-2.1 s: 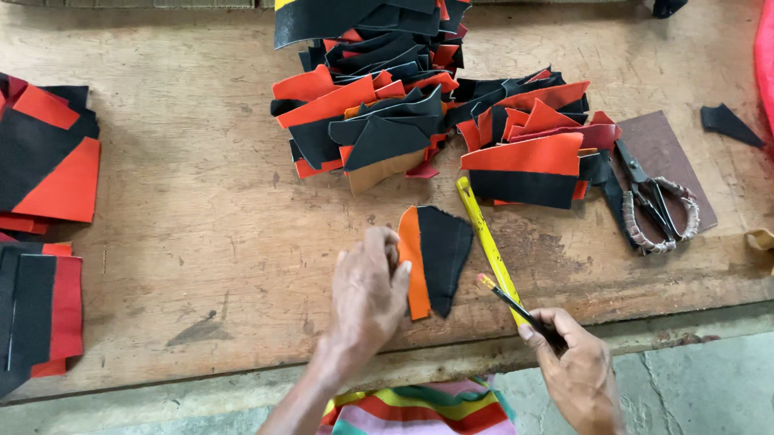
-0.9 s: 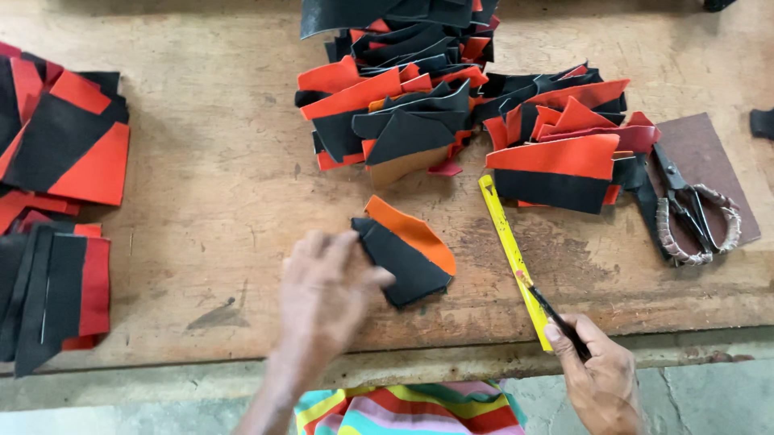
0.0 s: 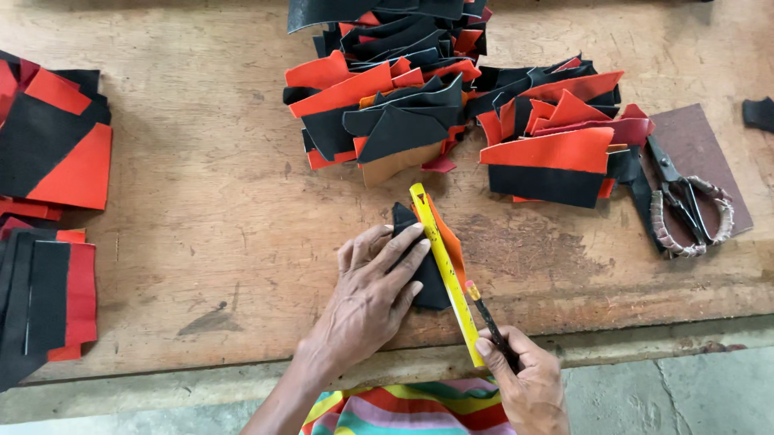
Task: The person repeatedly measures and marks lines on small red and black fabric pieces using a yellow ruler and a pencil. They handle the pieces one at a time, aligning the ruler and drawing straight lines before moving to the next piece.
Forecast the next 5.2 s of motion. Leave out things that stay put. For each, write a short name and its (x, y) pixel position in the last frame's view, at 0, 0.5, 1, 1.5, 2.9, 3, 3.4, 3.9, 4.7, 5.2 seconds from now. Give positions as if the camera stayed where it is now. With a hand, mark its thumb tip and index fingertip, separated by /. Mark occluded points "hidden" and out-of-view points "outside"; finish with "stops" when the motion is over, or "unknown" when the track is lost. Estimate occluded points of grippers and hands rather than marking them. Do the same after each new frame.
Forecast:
black pencil with eraser: (491, 324) (494, 326) (482, 357) (482, 361) (478, 359) (478, 358) (479, 361) (479, 362) (476, 366) (495, 372)
left hand: (415, 290)/(423, 245) (423, 290)/(434, 246) (382, 250)/(435, 242) (408, 272)/(438, 243) (378, 274)/(437, 242) (379, 272)/(435, 245) (385, 267)/(434, 249) (415, 272)/(435, 248) (443, 279)/(436, 249) (464, 291)/(439, 238)
right hand: (483, 344)/(482, 341) (483, 348)/(487, 339) (475, 368)/(487, 325) (478, 367)/(488, 324) (477, 365)/(487, 326) (478, 366)/(487, 327) (478, 369)/(487, 330) (476, 370)/(486, 330) (476, 372)/(484, 333) (489, 369)/(488, 357)

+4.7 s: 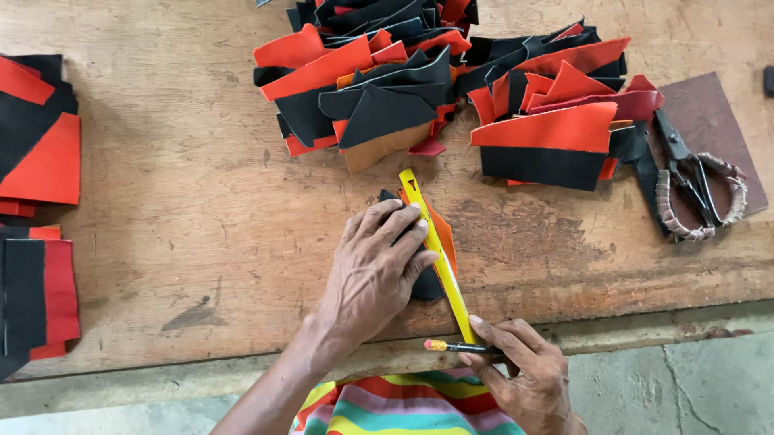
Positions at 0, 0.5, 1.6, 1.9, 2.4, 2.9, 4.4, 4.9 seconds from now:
black pencil with eraser: (467, 348) (486, 355) (538, 281) (520, 241) (555, 165) (498, 290) (431, 314) (434, 314)
black and orange fabric piece: (426, 248) (426, 248) (425, 240) (423, 238) (422, 243) (417, 239) (410, 225) (409, 226)
left hand: (430, 261)/(424, 229) (453, 274)/(425, 217) (444, 272)/(421, 217) (444, 273)/(421, 215) (443, 272)/(418, 214) (394, 232)/(375, 172) (416, 261)/(420, 212) (417, 262)/(421, 213)
right hand: (467, 354)/(475, 315) (480, 351)/(480, 339) (470, 284)/(474, 276) (460, 245)/(460, 242) (487, 178)/(472, 176) (491, 327)/(506, 308) (444, 339)/(467, 293) (444, 339)/(466, 294)

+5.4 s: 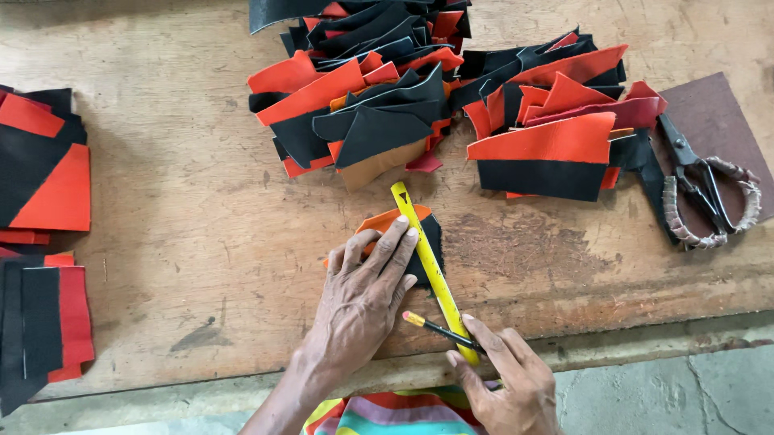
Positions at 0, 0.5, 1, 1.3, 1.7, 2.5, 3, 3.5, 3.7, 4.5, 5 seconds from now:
yellow ruler: (434, 273) (434, 272) (429, 275) (426, 270) (422, 267) (413, 265) (406, 288) (406, 288) (404, 296) (450, 298) (429, 315)
black pencil with eraser: (445, 334) (440, 342) (580, 299) (517, 263) (509, 259) (502, 204) (467, 234) (471, 236) (439, 312) (520, 325) (488, 345)
black and orange fabric piece: (399, 248) (395, 246) (392, 248) (389, 246) (388, 244) (382, 244) (380, 267) (377, 300) (375, 304) (373, 282) (381, 276)
left hand: (411, 283)/(410, 234) (421, 278)/(413, 235) (428, 284)/(411, 234) (428, 283)/(409, 232) (428, 280)/(409, 231) (419, 285)/(404, 234) (358, 273)/(340, 241) (343, 295)/(334, 307) (354, 274)/(341, 260) (324, 291)/(305, 284) (390, 305)/(379, 261)
right hand: (454, 358)/(471, 313) (451, 362)/(465, 316) (514, 307)/(495, 301) (452, 268)/(456, 260) (445, 263)/(450, 258) (461, 236)/(458, 228) (478, 292)/(492, 284) (493, 271)/(501, 248) (428, 357)/(460, 318) (492, 351)/(487, 345) (457, 364)/(460, 357)

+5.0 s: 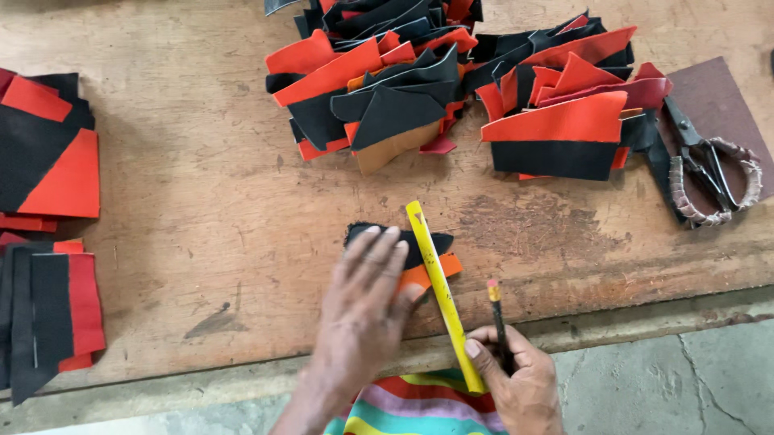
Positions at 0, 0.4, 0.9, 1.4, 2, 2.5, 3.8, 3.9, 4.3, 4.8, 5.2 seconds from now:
yellow ruler: (444, 296) (448, 292) (453, 287) (449, 286) (437, 286) (437, 290) (481, 260) (494, 252) (549, 237) (605, 223) (588, 217)
black pencil with eraser: (499, 326) (492, 324) (571, 320) (532, 268) (524, 239) (548, 226) (490, 287) (503, 277) (588, 272) (640, 252) (621, 235)
black and orange fabric piece: (399, 257) (392, 262) (392, 263) (393, 262) (393, 262) (395, 261) (388, 258) (389, 257) (402, 277) (563, 127) (552, 126)
left hand: (408, 286)/(397, 242) (445, 294)/(422, 232) (448, 293)/(428, 234) (445, 291)/(426, 233) (441, 290)/(424, 233) (442, 289)/(422, 232) (369, 268)/(350, 220) (369, 271)/(345, 216) (378, 267)/(361, 226) (561, 171)/(600, 96) (456, 164)/(470, 100)
right hand: (470, 346)/(472, 340) (466, 347)/(467, 343) (544, 339)/(514, 326) (469, 277)/(472, 263) (457, 247)/(465, 239) (491, 238)/(493, 231) (504, 310)/(509, 298) (512, 299)/(517, 298) (567, 293)/(563, 279) (594, 287)/(590, 270) (591, 273)/(586, 254)

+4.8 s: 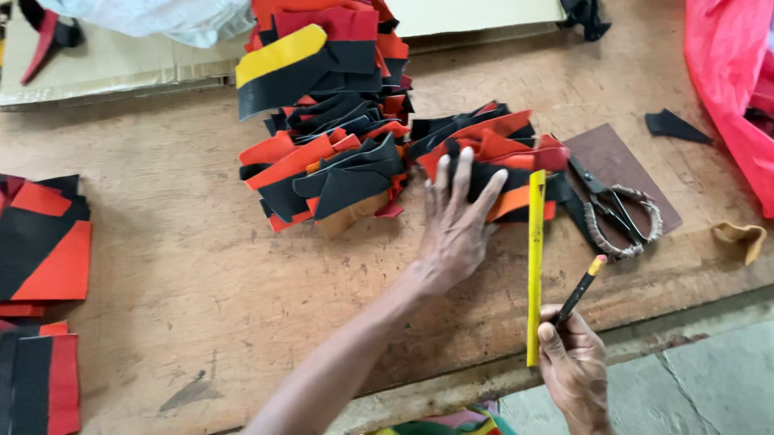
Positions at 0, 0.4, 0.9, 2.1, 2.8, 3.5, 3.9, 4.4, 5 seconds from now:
yellow ruler: (535, 268) (515, 263) (496, 266) (417, 305) (387, 319) (392, 315) stops
black pencil with eraser: (578, 292) (557, 278) (532, 272) (453, 322) (399, 383) (399, 384) (398, 388) (400, 371) (401, 372)
black and tan fabric piece: (351, 199) (351, 199) (358, 208) (374, 295) stops
left hand: (496, 229)/(507, 170) (407, 229)/(407, 180) (346, 216)/(324, 187) (337, 306)/(334, 303) (373, 310)/(359, 269) (382, 317)/(375, 269) (386, 319)/(375, 274) (388, 319)/(373, 274) (387, 319)/(382, 275)
right hand: (547, 328)/(542, 313) (539, 315)/(534, 299) (521, 311)/(515, 300) (445, 353)/(442, 345) (406, 414)/(416, 355) (402, 411)/(417, 357) (402, 412)/(417, 358) (407, 409)/(421, 353) (409, 409)/(422, 354)

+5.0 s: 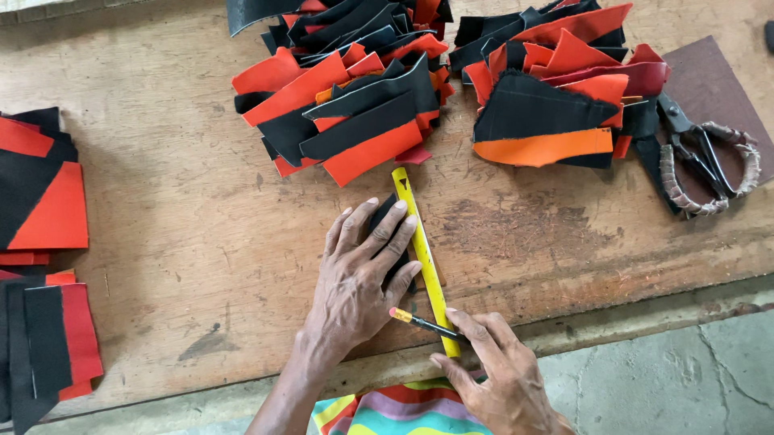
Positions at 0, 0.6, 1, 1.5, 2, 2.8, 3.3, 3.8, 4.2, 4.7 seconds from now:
yellow ruler: (426, 262) (427, 262) (426, 261) (424, 260) (421, 256) (420, 259) (421, 259) (428, 259) (417, 258) (459, 230)
black pencil with eraser: (428, 324) (427, 327) (438, 325) (533, 284) (512, 284) (492, 176) (481, 190) (434, 322) (429, 308) (473, 298)
left hand: (415, 268)/(411, 219) (416, 267)/(410, 218) (426, 284)/(410, 217) (427, 286)/(408, 217) (426, 282)/(407, 216) (426, 285)/(407, 214) (425, 285)/(406, 215) (420, 280)/(406, 217) (361, 253)/(346, 221) (388, 262)/(357, 228)
right hand: (435, 362)/(453, 307) (433, 363)/(451, 307) (439, 369)/(454, 318) (468, 288)/(468, 277) (450, 285)/(454, 273) (429, 193)/(433, 187) (425, 204)/(429, 200) (436, 350)/(470, 321) (437, 348)/(462, 308) (497, 322)/(500, 314)

